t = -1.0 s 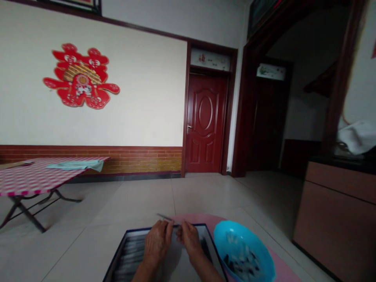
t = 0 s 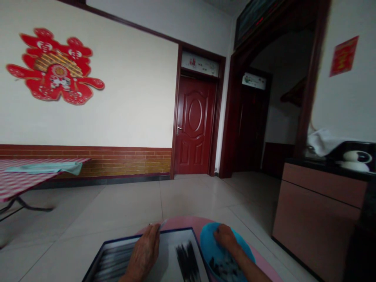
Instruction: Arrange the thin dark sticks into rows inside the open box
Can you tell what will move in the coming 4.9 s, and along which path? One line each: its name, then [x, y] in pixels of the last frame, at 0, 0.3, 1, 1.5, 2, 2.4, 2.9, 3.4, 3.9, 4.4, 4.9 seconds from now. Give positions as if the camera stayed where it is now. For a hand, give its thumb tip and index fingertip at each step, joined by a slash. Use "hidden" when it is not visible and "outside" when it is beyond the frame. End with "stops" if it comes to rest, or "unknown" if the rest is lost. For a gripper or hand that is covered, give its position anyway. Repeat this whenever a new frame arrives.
translucent pen barrel: [160, 226] [162, 229] [164, 232] [164, 229] [164, 233] [164, 233] [167, 232] [166, 234] [165, 235] [155, 229] [128, 241]
small clear pen cap: hidden hidden [199, 223] [174, 223] [173, 228] [172, 228] hidden hidden hidden hidden hidden
left hand: [157, 234]/[160, 226] [158, 236]/[163, 229] [161, 237]/[166, 230] [161, 237]/[167, 226] [161, 239]/[168, 231] [162, 241]/[169, 234] [168, 235]/[165, 250] [167, 233]/[167, 249] [162, 238]/[165, 245] [148, 235]/[153, 234] [127, 249]/[132, 250]

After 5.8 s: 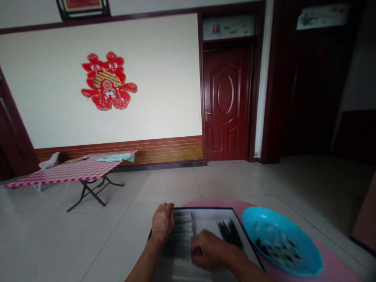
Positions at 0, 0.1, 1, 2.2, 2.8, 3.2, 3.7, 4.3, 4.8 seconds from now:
translucent pen barrel: hidden hidden [185, 222] [195, 206] [195, 207] [196, 208] [197, 208] [197, 209] [200, 210]
thin dark pen refill: hidden hidden hidden hidden hidden hidden [219, 245] [218, 233] [212, 211]
left hand: [170, 208]/[174, 206] [169, 208]/[174, 206] [166, 200]/[168, 198] [195, 205]/[196, 200] [195, 208]/[197, 205] [196, 209]/[199, 207] [196, 209]/[199, 208] [197, 210]/[199, 208] [200, 213]/[204, 210]
right hand: [198, 259]/[191, 264] [196, 264]/[188, 271] [205, 233]/[200, 233] [223, 223]/[217, 223] [223, 226]/[219, 223] unknown

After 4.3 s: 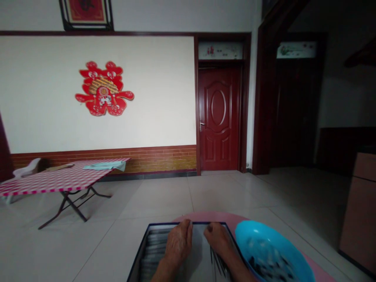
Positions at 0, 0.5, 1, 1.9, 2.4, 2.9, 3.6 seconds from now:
thin dark pen refill: [211, 251] [205, 226] [204, 220] [196, 222] hidden hidden hidden
left hand: [189, 225]/[191, 222] [192, 229]/[196, 225] [193, 231]/[197, 227] [191, 229]/[195, 221] [189, 228]/[193, 218] [190, 228]/[195, 220] [191, 229]/[196, 221]
right hand: [210, 229]/[207, 233] [212, 210]/[213, 208] [214, 209]/[217, 205] [199, 219]/[197, 222] [199, 219]/[194, 219] [254, 236]/[248, 234] [254, 247]/[250, 251]

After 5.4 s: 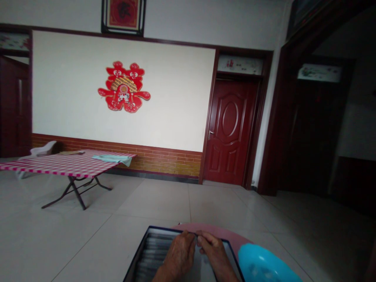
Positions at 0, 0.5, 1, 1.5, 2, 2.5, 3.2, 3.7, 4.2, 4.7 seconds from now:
translucent pen barrel: [193, 235] [193, 234] [195, 235] [196, 236] [195, 236] [195, 238] [194, 237] [191, 226] [181, 224] [189, 229]
right hand: [198, 236]/[195, 235] [199, 235]/[197, 243] [202, 233]/[198, 241] [201, 234]/[198, 245] [200, 235]/[198, 250] [199, 237]/[197, 248] [199, 237]/[197, 250] [203, 231]/[200, 243] [191, 240]/[187, 258] [236, 225]/[235, 233]

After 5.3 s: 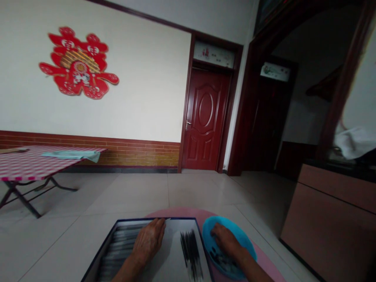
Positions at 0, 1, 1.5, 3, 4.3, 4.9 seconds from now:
translucent pen barrel: [165, 222] [169, 211] [167, 214] [166, 218] [139, 221] hidden
small clear pen cap: hidden [174, 208] [171, 212] [170, 215] hidden hidden
left hand: [162, 225]/[166, 222] [165, 218]/[172, 209] unknown
right hand: [215, 238]/[213, 236] [177, 206]/[178, 203] [172, 211]/[172, 207] [170, 212]/[170, 211] [174, 214]/[170, 215] [182, 265]/[173, 273]

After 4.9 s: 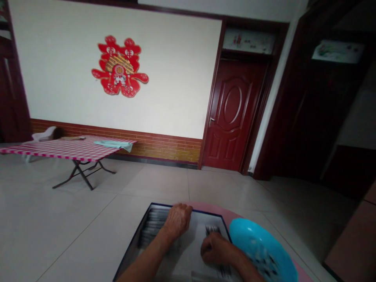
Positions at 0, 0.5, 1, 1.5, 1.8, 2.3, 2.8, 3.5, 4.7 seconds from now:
translucent pen barrel: [203, 276] [197, 266] [199, 227] [190, 207] [190, 207] [190, 207] [191, 206] [194, 211] [194, 210]
thin dark pen refill: hidden hidden hidden hidden [208, 242] [209, 226] [208, 206] [206, 208] hidden
left hand: [188, 211]/[190, 213] [187, 213]/[190, 212] [197, 205]/[195, 216] [189, 207]/[190, 211] [190, 209]/[190, 212] [190, 210]/[193, 208] [190, 211]/[194, 207] [194, 215]/[197, 214] [190, 214]/[196, 206]
right hand: [210, 255]/[201, 259] [208, 262]/[207, 266] [198, 216]/[195, 217] [214, 236]/[209, 240] [210, 238]/[208, 239] [202, 213]/[200, 215] [208, 204]/[204, 205] [200, 209]/[195, 209] [197, 210]/[194, 210]

